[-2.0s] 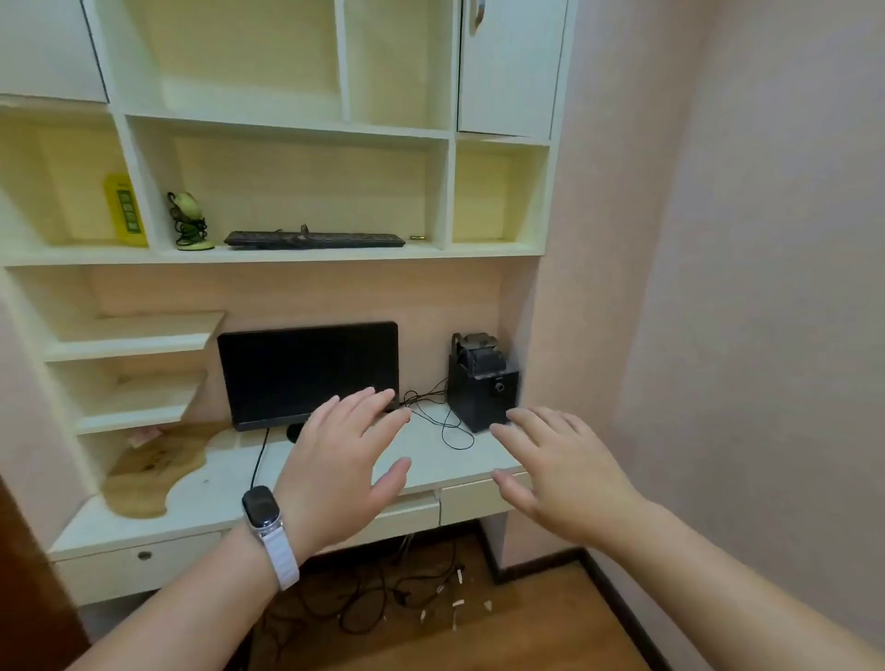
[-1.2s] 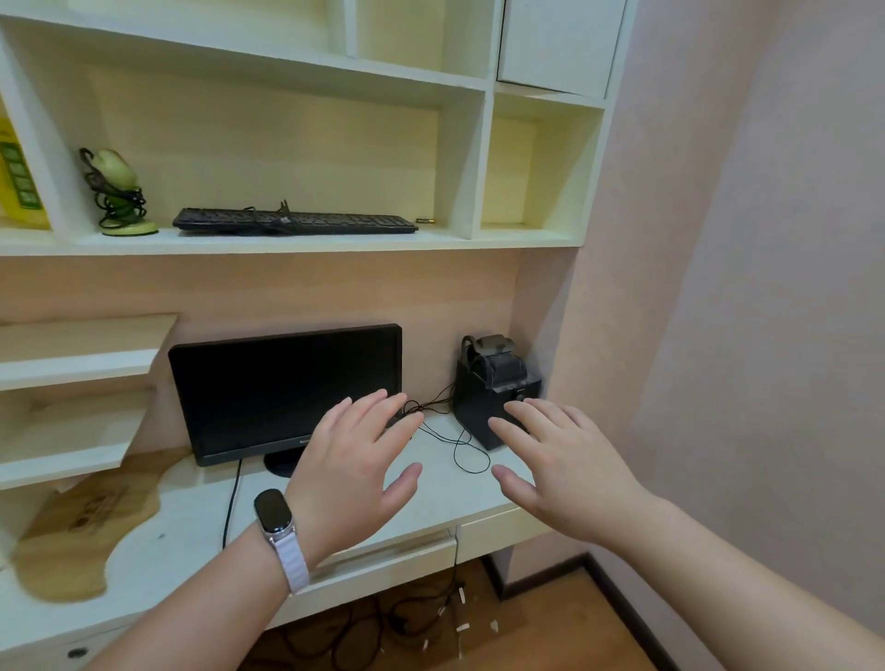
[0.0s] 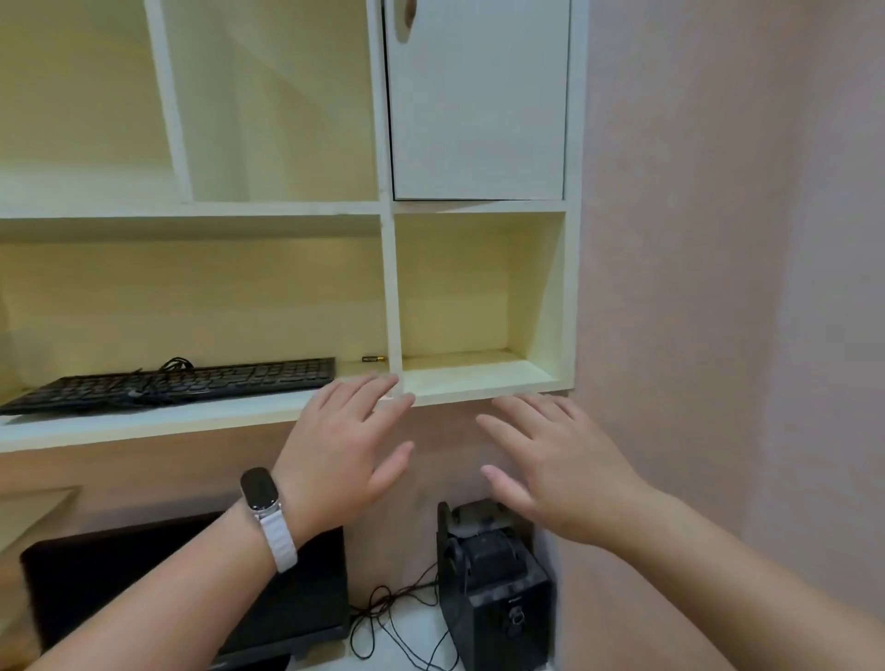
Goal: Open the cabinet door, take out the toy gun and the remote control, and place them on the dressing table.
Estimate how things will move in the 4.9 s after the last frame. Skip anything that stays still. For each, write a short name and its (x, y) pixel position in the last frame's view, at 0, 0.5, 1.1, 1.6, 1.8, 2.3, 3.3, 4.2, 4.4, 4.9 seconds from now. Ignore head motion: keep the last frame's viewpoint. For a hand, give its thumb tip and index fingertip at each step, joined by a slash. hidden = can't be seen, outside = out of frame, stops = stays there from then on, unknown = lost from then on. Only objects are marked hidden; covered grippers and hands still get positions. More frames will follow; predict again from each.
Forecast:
white cabinet door with metal handle: (478, 90) (478, 90) (478, 90) (458, 25) (469, 15) outside outside (654, 15) stops
white and purple toy bubble gun: hidden hidden hidden hidden hidden (470, 153) (470, 153) (478, 157) (477, 157) (485, 109)
white remote with black label: hidden hidden hidden hidden hidden (484, 183) (484, 183) (482, 183) (478, 184) (482, 158)
left hand: (405, 444)/(402, 402) (386, 272)/(383, 233) (395, 252)/(392, 218) (395, 252)/(393, 216) (394, 251)/(391, 219) (398, 255)/(389, 218) (437, 213)/(430, 190) (465, 172)/(458, 168) (455, 167)/(445, 164) (464, 113)/(454, 102)
right hand: (490, 467)/(491, 423) (425, 289)/(430, 254) (411, 204)/(401, 170) (407, 188)/(404, 172) (413, 190)/(411, 172) (495, 158)/(496, 136) (619, 174)/(631, 155) (490, 184)/(493, 172) (485, 184)/(488, 180) (499, 177)/(509, 174)

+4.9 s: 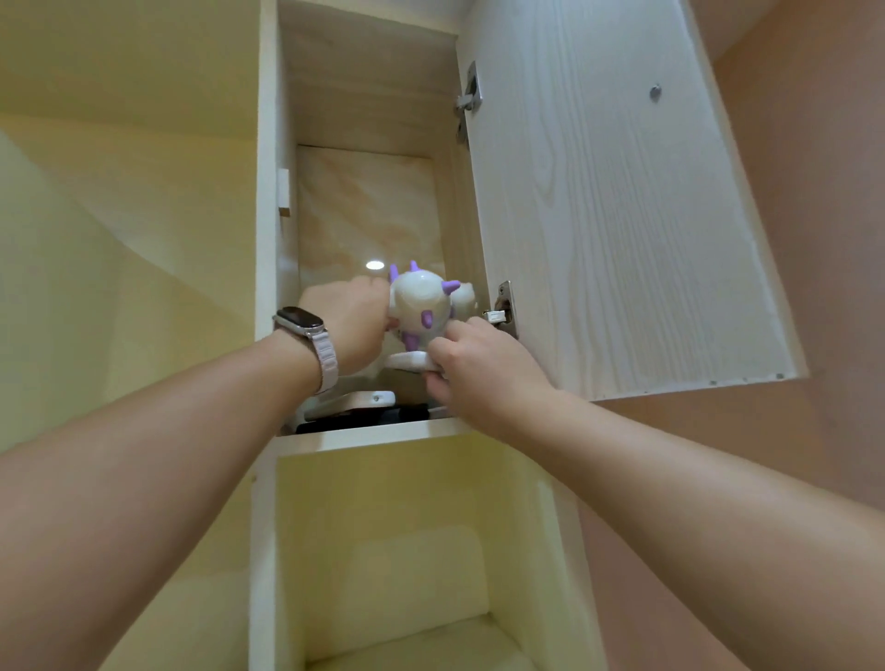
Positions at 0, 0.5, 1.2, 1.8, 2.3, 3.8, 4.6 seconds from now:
white and purple toy bubble gun: (418, 304) (367, 273) (290, 422) outside hidden hidden hidden
white remote with black label: (415, 362) (426, 371) (504, 538) outside hidden hidden hidden
left hand: (391, 309)/(377, 298) (341, 309)/(303, 311) (324, 493)/(293, 450) outside unknown
right hand: (442, 383)/(455, 380) (454, 404)/(467, 430) (480, 647)/(474, 584) outside unknown

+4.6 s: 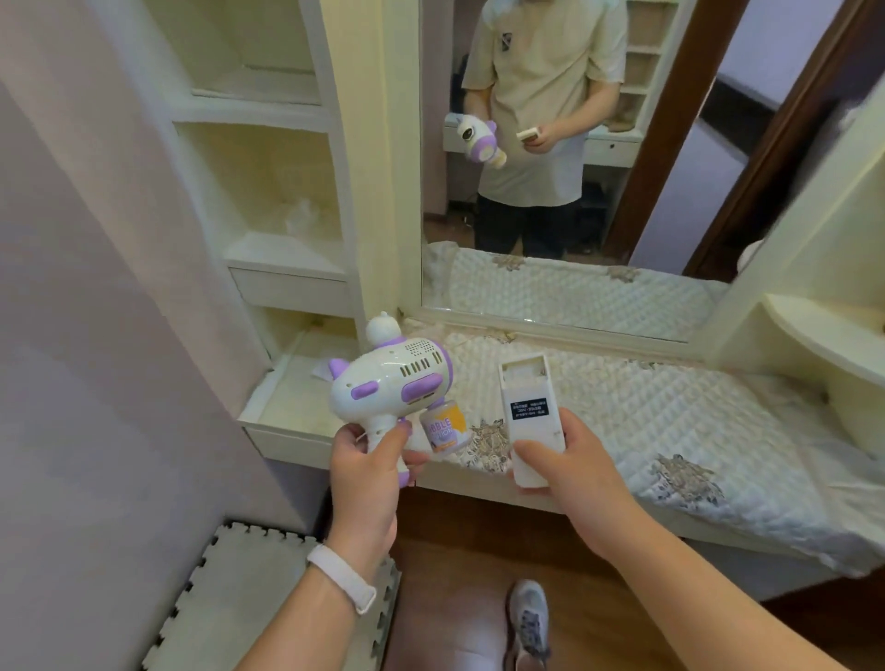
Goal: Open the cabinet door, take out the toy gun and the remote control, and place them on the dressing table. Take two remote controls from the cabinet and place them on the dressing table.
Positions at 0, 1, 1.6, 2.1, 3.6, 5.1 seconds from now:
white and purple toy bubble gun: (390, 383) (454, 300) (427, 310) (429, 315) (496, 316) hidden
white remote with black label: (531, 418) (530, 314) (493, 335) (495, 337) (562, 337) hidden
left hand: (405, 423)/(389, 417) (452, 340)/(444, 338) (434, 344)/(427, 343) (444, 345)/(433, 350) (449, 546)/(406, 535) unknown
right hand: (515, 439)/(519, 412) (515, 346)/(513, 338) (496, 362)/(492, 356) (498, 358)/(497, 356) (481, 481)/(446, 467) unknown

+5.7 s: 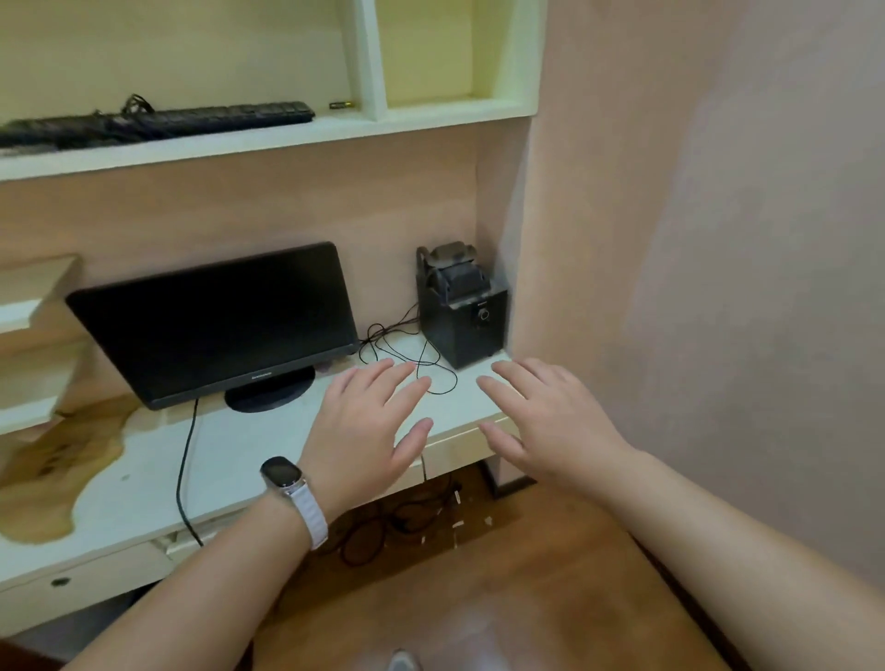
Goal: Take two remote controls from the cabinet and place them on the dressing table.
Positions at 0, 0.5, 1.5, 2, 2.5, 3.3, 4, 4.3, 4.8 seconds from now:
white remote with red button panel: hidden hidden hidden outside outside outside outside (416, 58) (452, 177)
light blue rectangular box: hidden outside outside outside outside outside outside (491, 16) (538, 178)
left hand: (425, 420)/(421, 385) (372, 248)/(372, 224) outside outside outside outside outside (417, 70)/(402, 46) (454, 188)/(450, 162)
right hand: (488, 422)/(491, 386) (423, 246)/(433, 224) outside outside outside outside outside (497, 51)/(500, 40) (526, 204)/(529, 195)

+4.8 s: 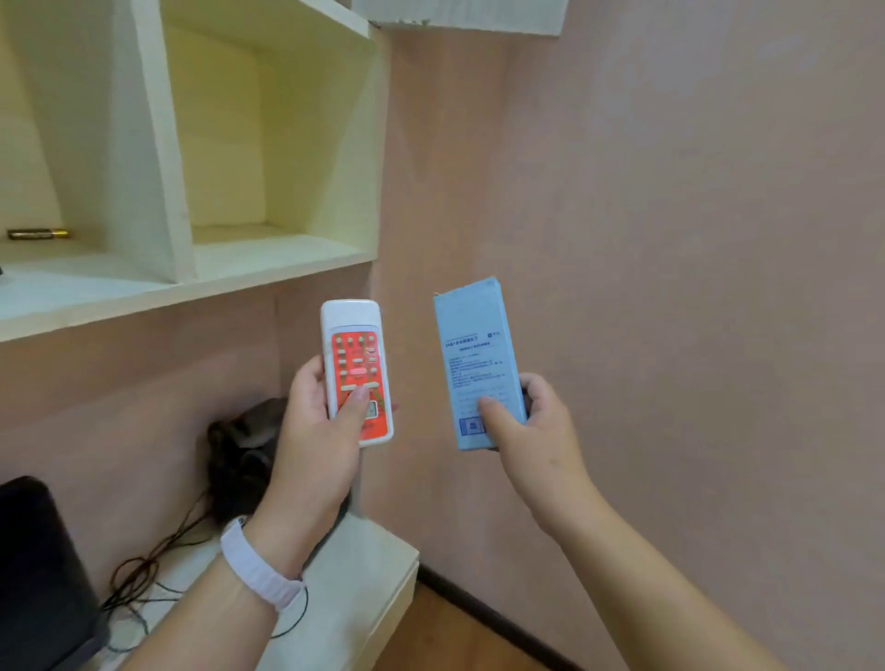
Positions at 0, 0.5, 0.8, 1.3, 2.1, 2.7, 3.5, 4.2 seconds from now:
white remote with red button panel: (357, 371) (660, 546) outside hidden hidden hidden hidden hidden
light blue rectangular box: (480, 364) (827, 583) outside hidden hidden hidden hidden hidden
left hand: (362, 384)/(350, 351) (652, 553)/(624, 504) outside unknown
right hand: (484, 402)/(488, 392) (817, 631)/(823, 615) outside unknown

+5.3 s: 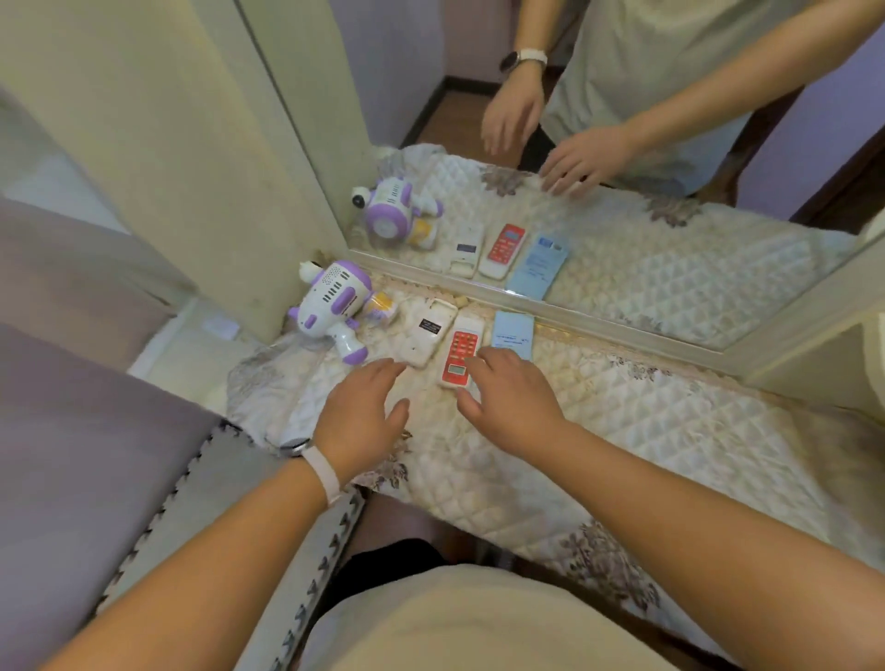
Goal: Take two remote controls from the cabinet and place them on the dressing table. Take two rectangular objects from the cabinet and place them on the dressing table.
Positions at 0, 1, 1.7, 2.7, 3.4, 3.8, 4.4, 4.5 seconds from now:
left hand: (409, 399)/(400, 367) outside unknown
right hand: (460, 387)/(471, 371) outside unknown

